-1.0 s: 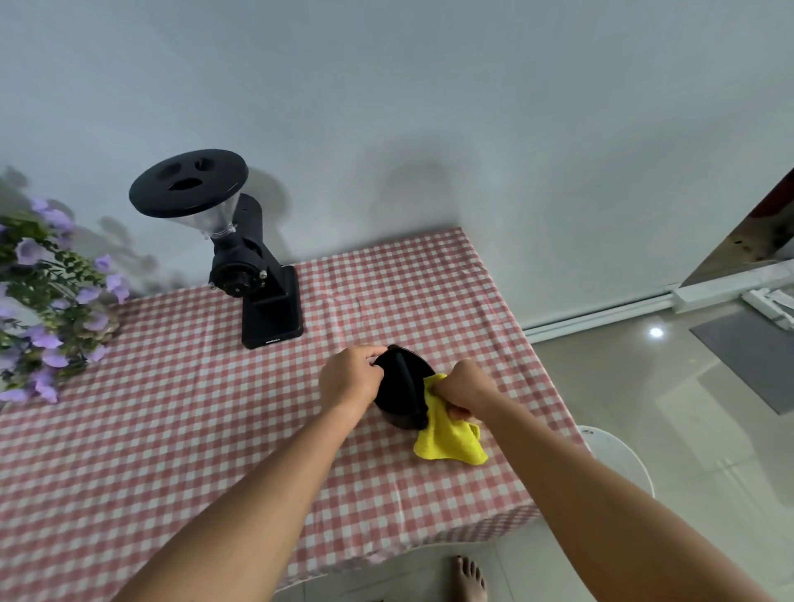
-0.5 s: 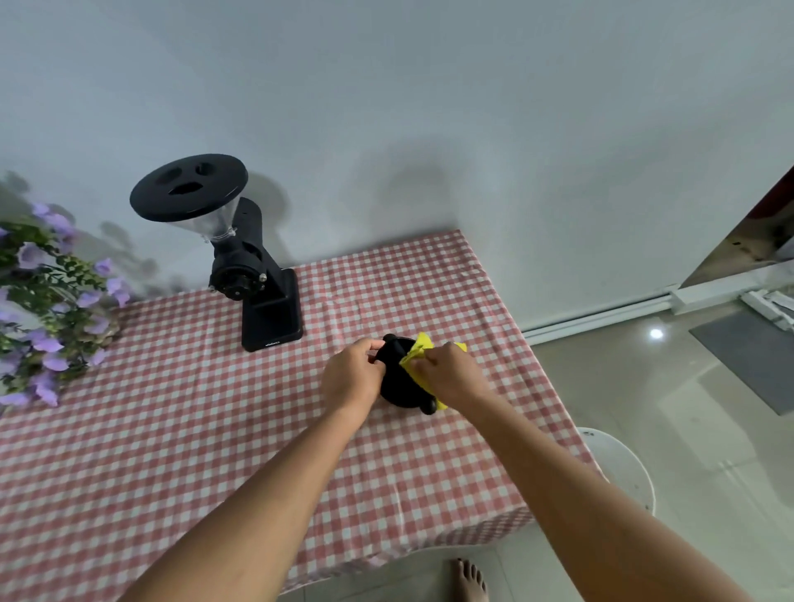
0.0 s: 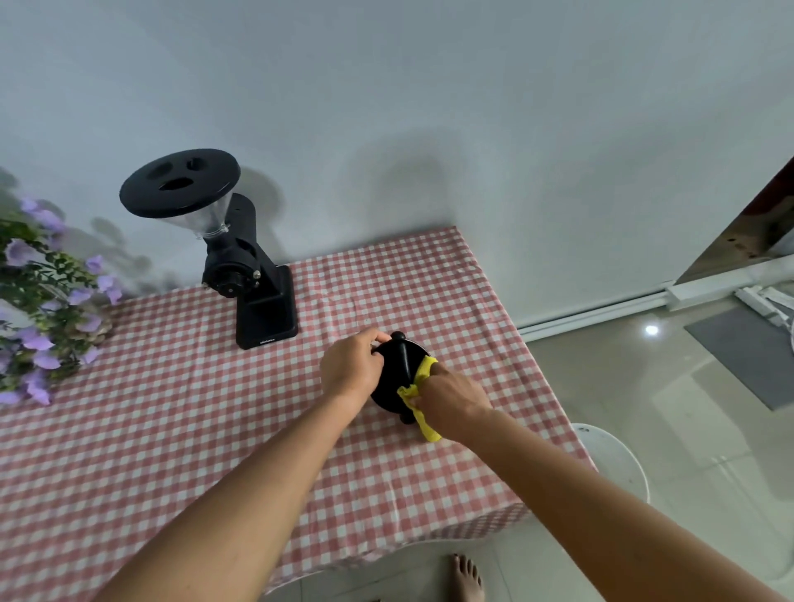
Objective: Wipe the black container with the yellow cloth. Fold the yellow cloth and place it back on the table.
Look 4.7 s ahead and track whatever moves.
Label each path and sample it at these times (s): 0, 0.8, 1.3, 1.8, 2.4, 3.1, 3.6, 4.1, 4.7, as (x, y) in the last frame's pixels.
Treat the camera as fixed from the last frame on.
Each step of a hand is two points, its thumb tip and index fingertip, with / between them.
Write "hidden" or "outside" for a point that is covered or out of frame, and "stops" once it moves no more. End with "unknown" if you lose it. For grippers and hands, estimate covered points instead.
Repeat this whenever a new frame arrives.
black container with crossbar: (398, 377) (402, 378) (399, 396) (393, 373) (394, 382) (387, 394) (390, 394) (384, 400) (461, 465)
yellow cloth: (419, 397) (436, 426) (455, 414) (449, 366) (431, 355) (436, 417) (439, 391) (463, 357) (516, 363)
left hand: (374, 348)/(387, 335) (376, 357)/(388, 343) (389, 363)/(383, 364) (373, 378)/(364, 374) (377, 351)/(363, 329) (356, 375)/(364, 349) (369, 374)/(366, 353) (363, 370)/(346, 349) (510, 343)/(502, 314)
right hand: (418, 397)/(426, 393) (435, 386)/(447, 401) (429, 364)/(449, 371) (442, 330)/(454, 356) (436, 346)/(439, 359) (430, 376)/(438, 383) (428, 357)/(435, 367) (476, 342)/(470, 341) (535, 328)/(521, 327)

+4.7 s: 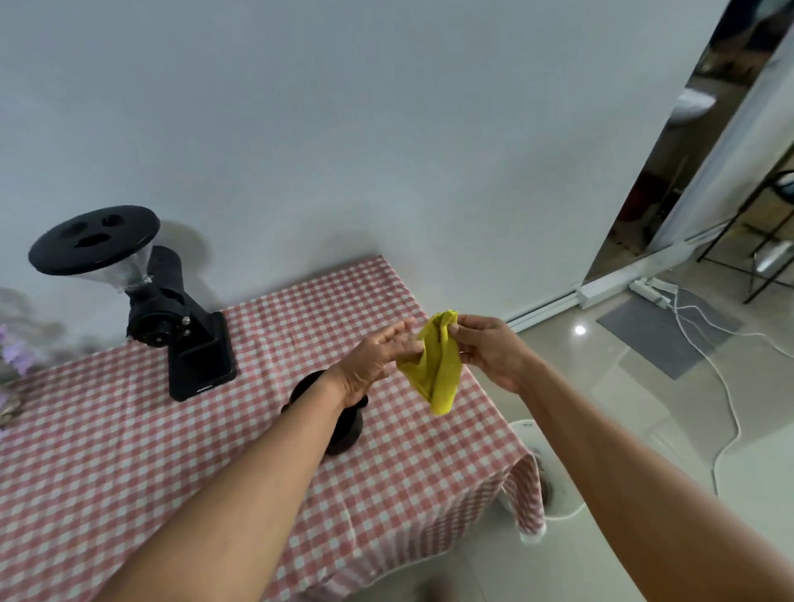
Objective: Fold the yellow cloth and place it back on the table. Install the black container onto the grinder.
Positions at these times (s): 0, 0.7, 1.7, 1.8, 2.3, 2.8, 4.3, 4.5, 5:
black container with crossbar: (330, 417) (330, 417) (330, 417) (330, 417) (330, 417) (330, 417) (330, 417) (334, 399) (291, 390)
yellow cloth: (435, 361) (472, 358) (449, 362) (446, 356) (430, 341) (463, 385) (455, 440) stops
left hand: (426, 343)/(421, 322) (460, 359)/(448, 339) (436, 327)/(430, 324) (434, 327)/(428, 320) (413, 309)/(412, 307) (432, 384)/(428, 373) (316, 357)/(308, 349) (299, 396)/(288, 388) (256, 407)/(257, 399)
right hand: (446, 328)/(434, 329) (488, 326)/(472, 314) (497, 337)/(471, 319) (498, 337)/(467, 324) (475, 348)/(472, 338) (498, 364)/(490, 345) (360, 375)/(367, 371) (349, 399)/(356, 383) (318, 375)/(321, 384)

